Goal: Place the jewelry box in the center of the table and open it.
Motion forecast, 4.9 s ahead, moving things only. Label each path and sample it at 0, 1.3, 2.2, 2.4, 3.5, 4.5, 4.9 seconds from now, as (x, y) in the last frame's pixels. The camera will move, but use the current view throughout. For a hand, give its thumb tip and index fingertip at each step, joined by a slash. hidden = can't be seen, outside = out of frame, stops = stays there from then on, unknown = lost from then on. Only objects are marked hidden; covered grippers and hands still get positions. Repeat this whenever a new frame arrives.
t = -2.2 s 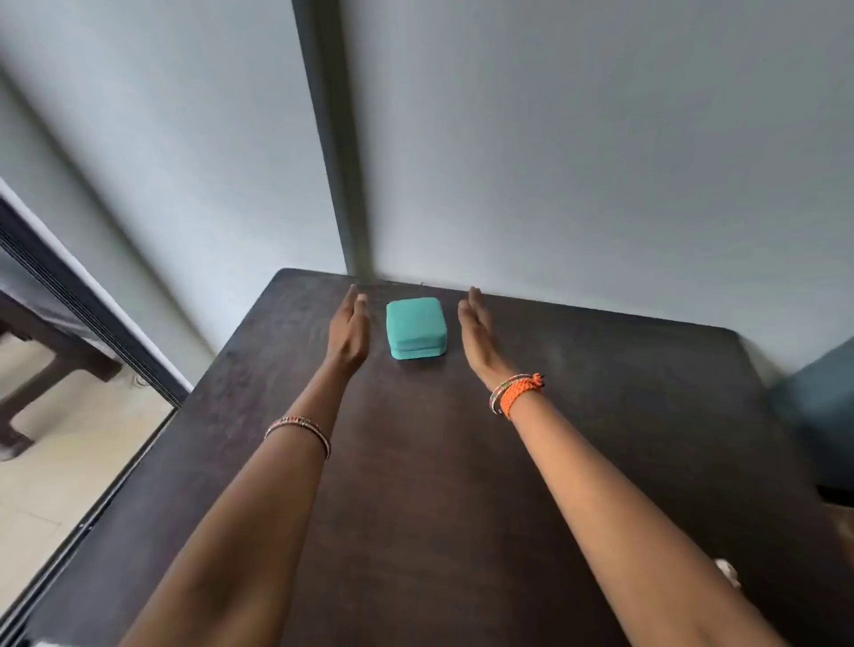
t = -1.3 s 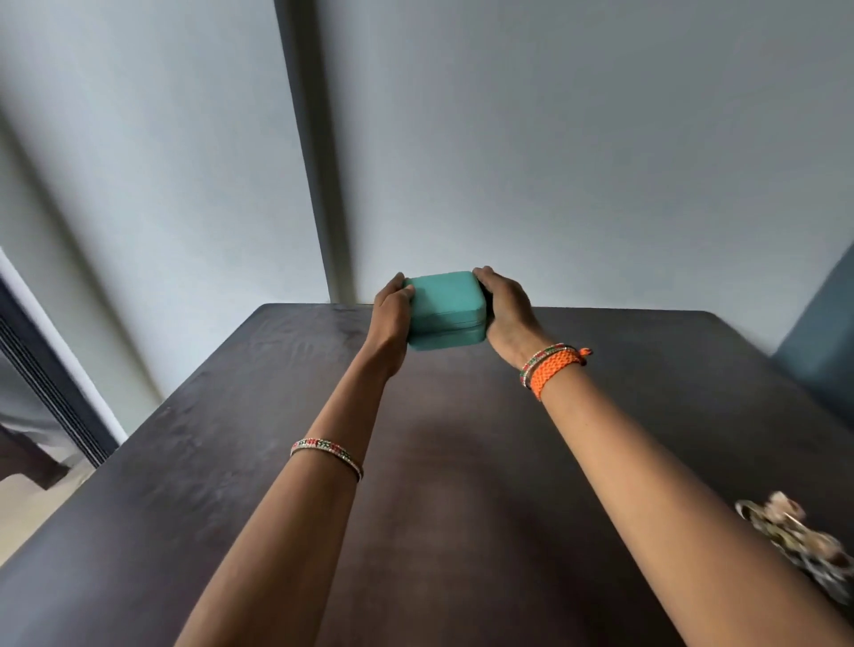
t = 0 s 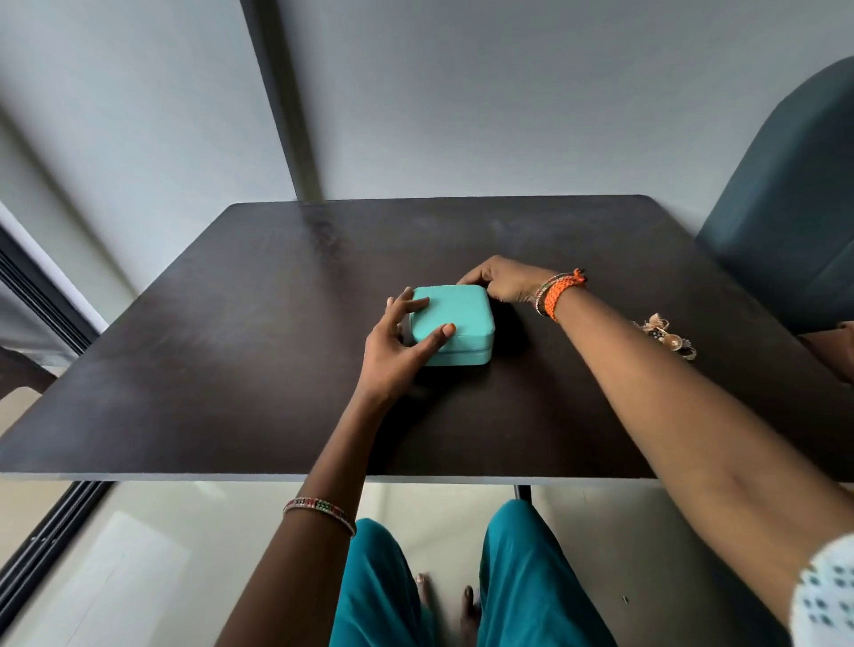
left hand: (448, 326)/(426, 298) (455, 326)/(420, 298) (406, 312)/(414, 299) (388, 323)/(399, 343) (392, 316)/(388, 318) (418, 359)/(430, 318) (444, 357)/(431, 324)
right hand: (498, 296)/(454, 295) (511, 334)/(503, 332) (466, 319)/(463, 320) (455, 324)/(455, 316) (469, 344)/(471, 331) (472, 345)/(468, 325) (469, 348)/(469, 307)

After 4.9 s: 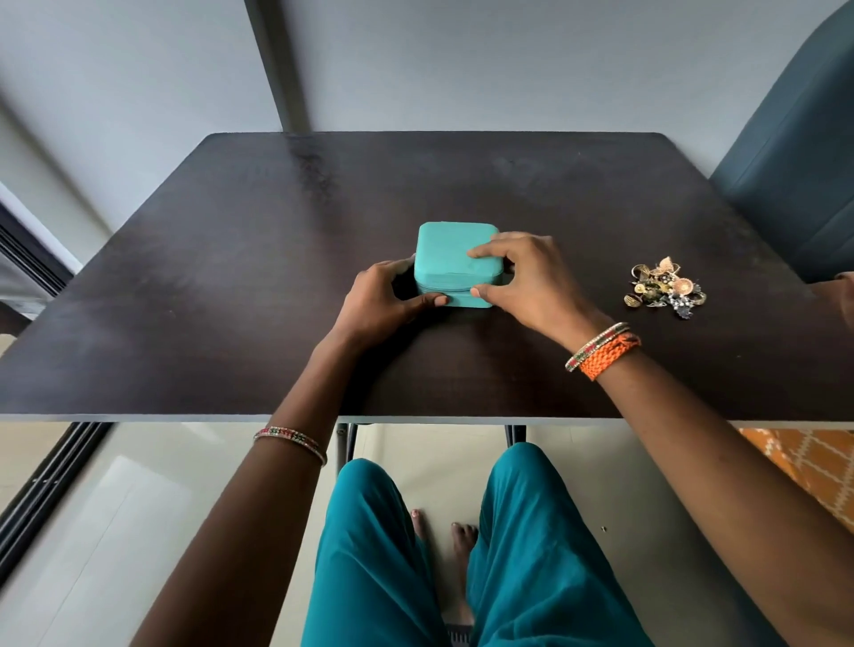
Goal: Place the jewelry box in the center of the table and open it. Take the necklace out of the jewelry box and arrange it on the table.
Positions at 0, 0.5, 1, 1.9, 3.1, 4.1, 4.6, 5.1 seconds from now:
plain thin silver chain necklace: hidden hidden hidden hidden (439, 195) (464, 245) (463, 272) (483, 348)
left hand: (448, 299)/(434, 264) (449, 299)/(430, 258) (448, 299)/(427, 257) (448, 298)/(429, 259) (417, 208)/(433, 201) (343, 235)/(332, 226) (385, 229)/(364, 211) (476, 225)/(479, 214)
right hand: (475, 289)/(475, 246) (483, 174)/(486, 161) (501, 198)/(487, 174) (440, 244)/(436, 244) (442, 179)/(445, 180) (577, 212)/(580, 211) (535, 252)/(528, 254) (464, 230)/(455, 222)

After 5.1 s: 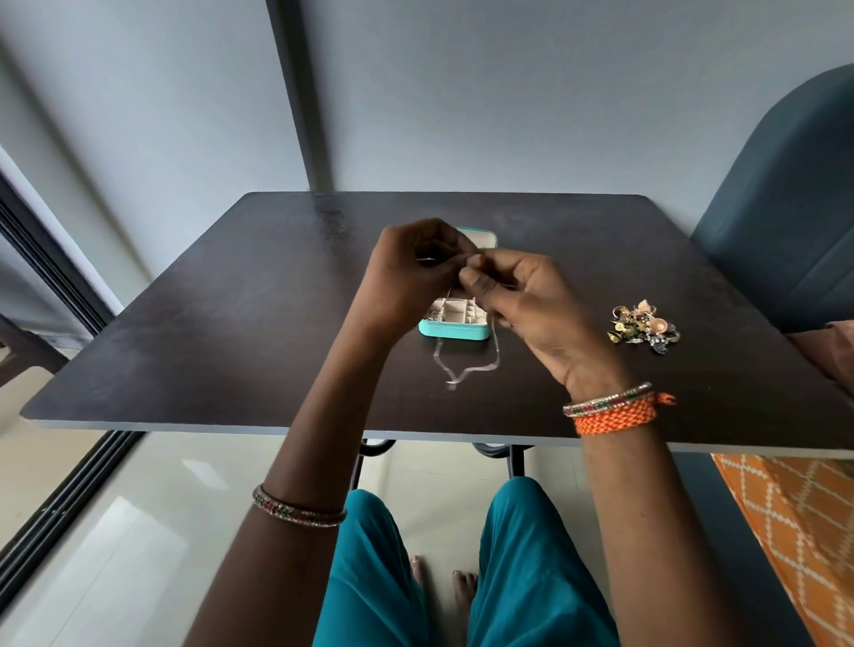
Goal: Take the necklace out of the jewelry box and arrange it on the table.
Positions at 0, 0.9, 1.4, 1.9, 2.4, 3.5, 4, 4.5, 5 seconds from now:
plain thin silver chain necklace: (467, 360) (545, 295) (552, 341) (555, 335) (561, 320) (563, 323) (560, 318) (561, 323) (558, 317)
left hand: (466, 265)/(468, 257) (507, 351)/(514, 361) (546, 386)/(531, 409) (549, 379)/(546, 403) (576, 395)/(576, 367) (546, 364)/(550, 351) (572, 379)/(566, 371) (571, 380)/(566, 366) (571, 381)/(573, 369)
right hand: (455, 269)/(449, 262) (565, 213)/(567, 212) (551, 289)/(556, 289) (544, 291)/(550, 293) (571, 287)/(555, 283) (576, 283)/(543, 277) (577, 280)/(547, 277) (580, 283)/(551, 281) (568, 284)/(539, 278)

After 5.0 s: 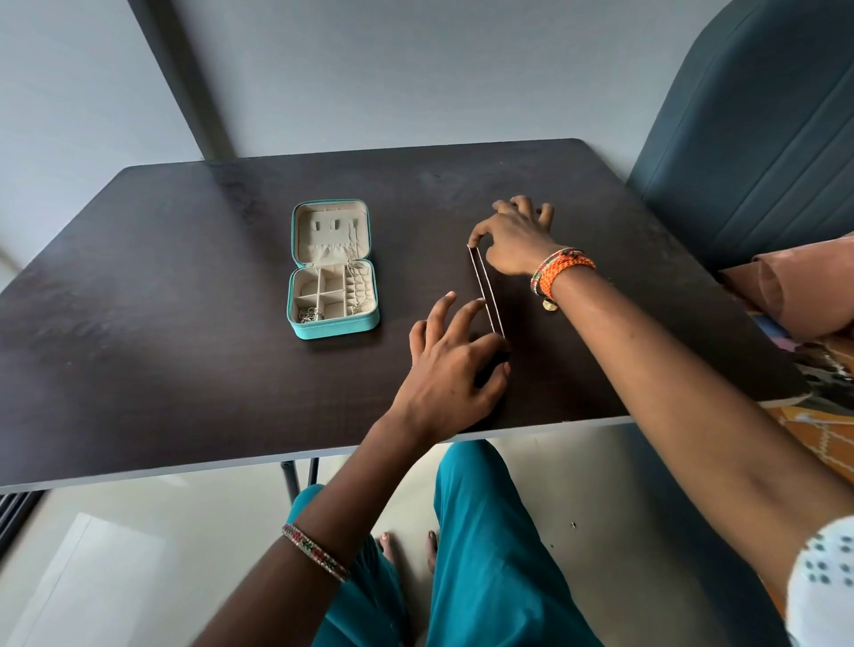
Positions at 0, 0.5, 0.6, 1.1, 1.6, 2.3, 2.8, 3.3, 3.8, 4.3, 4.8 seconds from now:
plain thin silver chain necklace: (487, 292) (482, 290) (482, 289) (484, 290) (485, 298) (486, 279) (484, 278) stops
left hand: (505, 364)/(509, 347) (497, 357)/(496, 344) (497, 357)/(496, 346) (488, 288)/(471, 261) (490, 262)/(477, 237) (497, 287)/(488, 276) (498, 294)/(490, 283) (498, 298)/(492, 285) (504, 319)/(495, 306) (512, 340)/(499, 314) (512, 343)/(499, 319)
right hand: (501, 249)/(470, 244) (501, 243)/(474, 242) (501, 243)/(474, 242) (502, 240)/(474, 243) (501, 238)/(474, 239) (500, 237)/(478, 241) (505, 241)/(474, 250) (503, 244)/(466, 242) (500, 234)/(463, 229) (510, 230)/(463, 226) (510, 230)/(462, 224)

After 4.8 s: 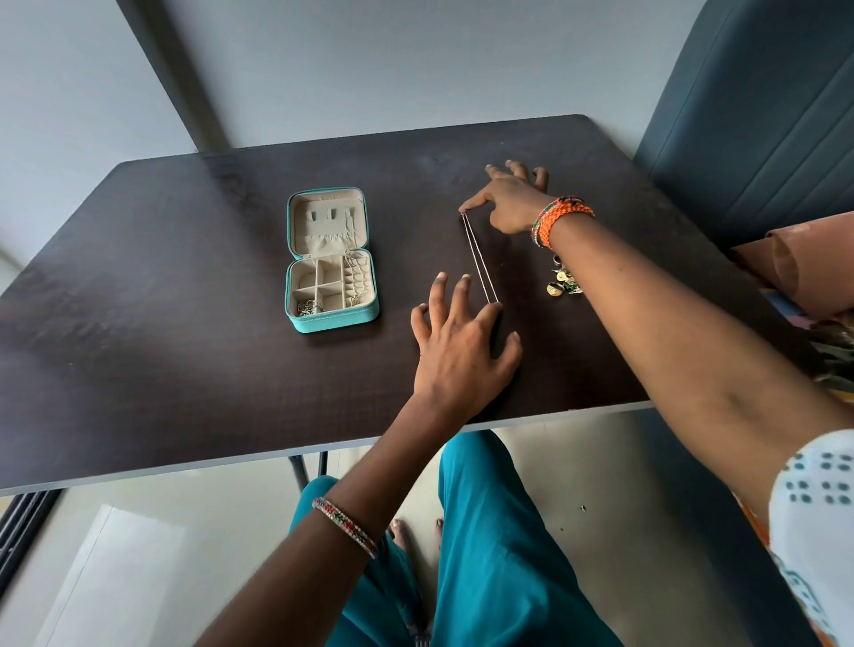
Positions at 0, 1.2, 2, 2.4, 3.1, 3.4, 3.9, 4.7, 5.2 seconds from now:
plain thin silver chain necklace: (479, 260) (481, 263) (455, 260) stops
beaded silver chain necklace: (306, 307) (306, 307) (306, 307) (306, 307) (307, 306) (299, 273) (249, 256) (313, 218) (325, 269)
left hand: (516, 330)/(502, 305) (515, 329)/(502, 312) (503, 319)/(499, 303) (261, 283)/(270, 260) (256, 315)/(273, 289) (267, 294)/(279, 270) (261, 270)/(261, 247) (322, 248)/(319, 241) (264, 219)/(264, 217)
right hand: (512, 213)/(462, 209) (505, 219)/(466, 218) (504, 199)/(470, 193) (364, 250)/(342, 257) (306, 291)/(309, 296) (294, 244)/(293, 259) (245, 203)/(241, 209) (338, 172)/(320, 192) (355, 248)/(337, 248)

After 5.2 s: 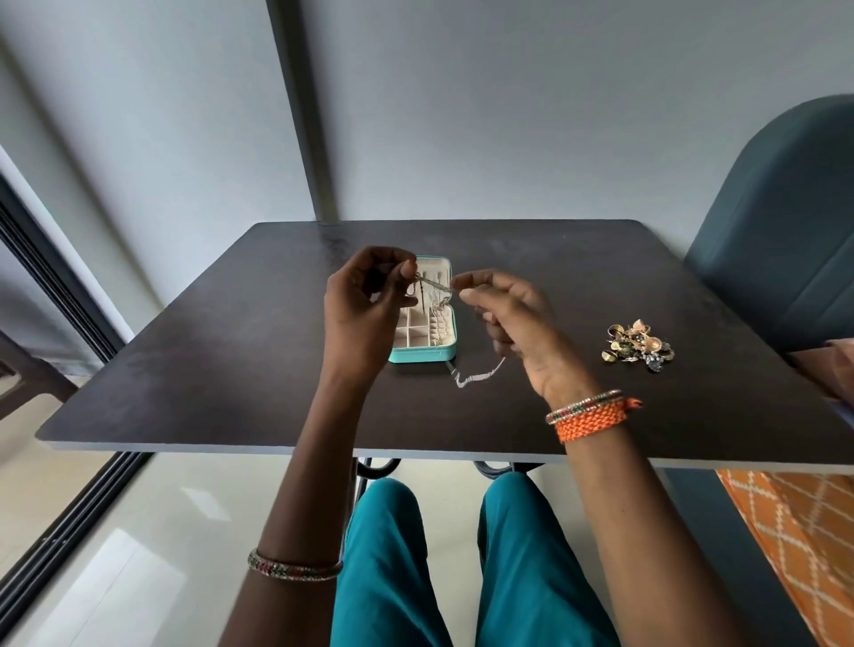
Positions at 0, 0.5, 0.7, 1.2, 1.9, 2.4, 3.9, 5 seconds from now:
beaded silver chain necklace: (444, 304) (445, 300) (459, 304) (458, 310) (447, 347) (434, 357) (442, 316) (458, 288)
left hand: (412, 265)/(414, 263) (437, 280)/(432, 268) (428, 291)/(430, 277) (427, 295)/(437, 271) (405, 283)/(401, 263) (347, 285)/(342, 274) (302, 304)/(297, 298) (321, 262)/(307, 260)
right hand: (466, 293)/(453, 292) (461, 293)/(457, 291) (485, 286)/(475, 294) (501, 299)/(485, 297) (447, 323)/(437, 320) (469, 345)/(460, 378) (525, 301)/(527, 310) (629, 269)/(630, 276)

